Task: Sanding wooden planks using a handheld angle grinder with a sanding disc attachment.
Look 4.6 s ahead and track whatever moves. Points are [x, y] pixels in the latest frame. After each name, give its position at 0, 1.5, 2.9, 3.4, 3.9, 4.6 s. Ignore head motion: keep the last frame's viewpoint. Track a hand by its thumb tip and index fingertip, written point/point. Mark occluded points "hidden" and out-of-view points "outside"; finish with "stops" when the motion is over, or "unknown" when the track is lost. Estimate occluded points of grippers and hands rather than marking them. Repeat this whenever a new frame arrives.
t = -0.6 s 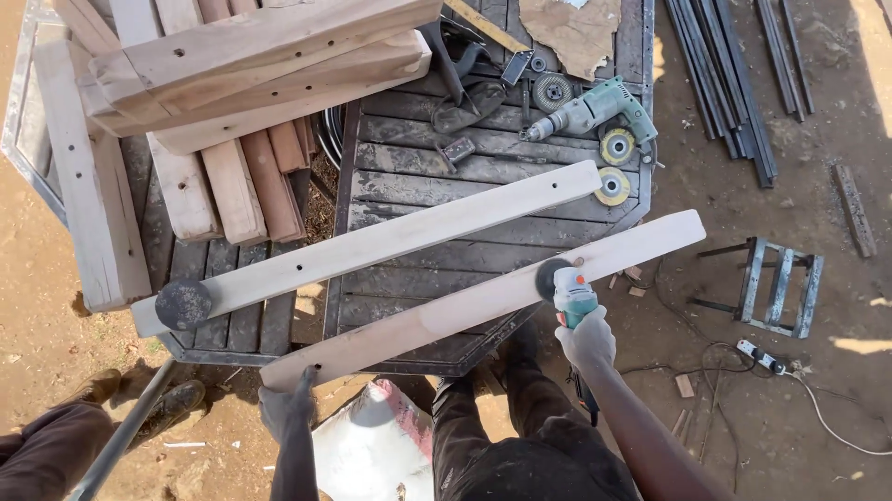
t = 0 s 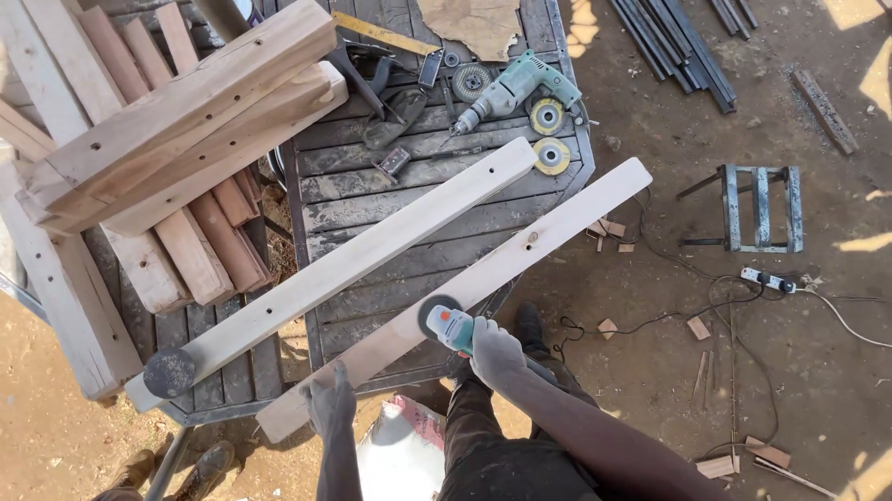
teal and white angle grinder: [454, 328] [529, 256] [629, 188] [647, 182] [623, 199] [576, 231]
left hand: [338, 363]/[313, 383] [410, 347]/[369, 370] unknown
right hand: [472, 360]/[481, 333] [532, 286]/[556, 270] [633, 221]/[652, 209] [651, 214]/[670, 200] [622, 228]/[644, 215] [579, 260]/[599, 247]

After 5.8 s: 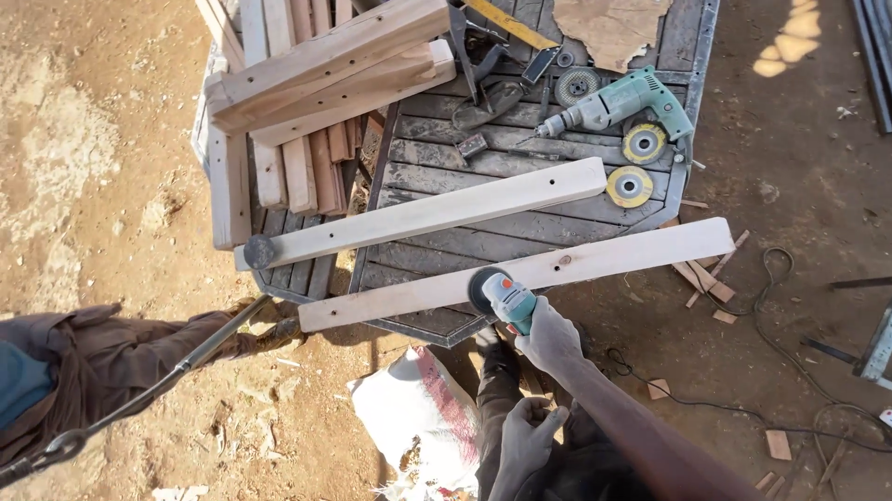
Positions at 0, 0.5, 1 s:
teal and white angle grinder: [509, 301] [476, 347] [448, 394]
left hand: [564, 410]/[554, 409] [571, 444]/[549, 431] outside/[510, 498]
right hand: [514, 335]/[535, 317] [491, 382]/[501, 354] [460, 443]/[465, 409]

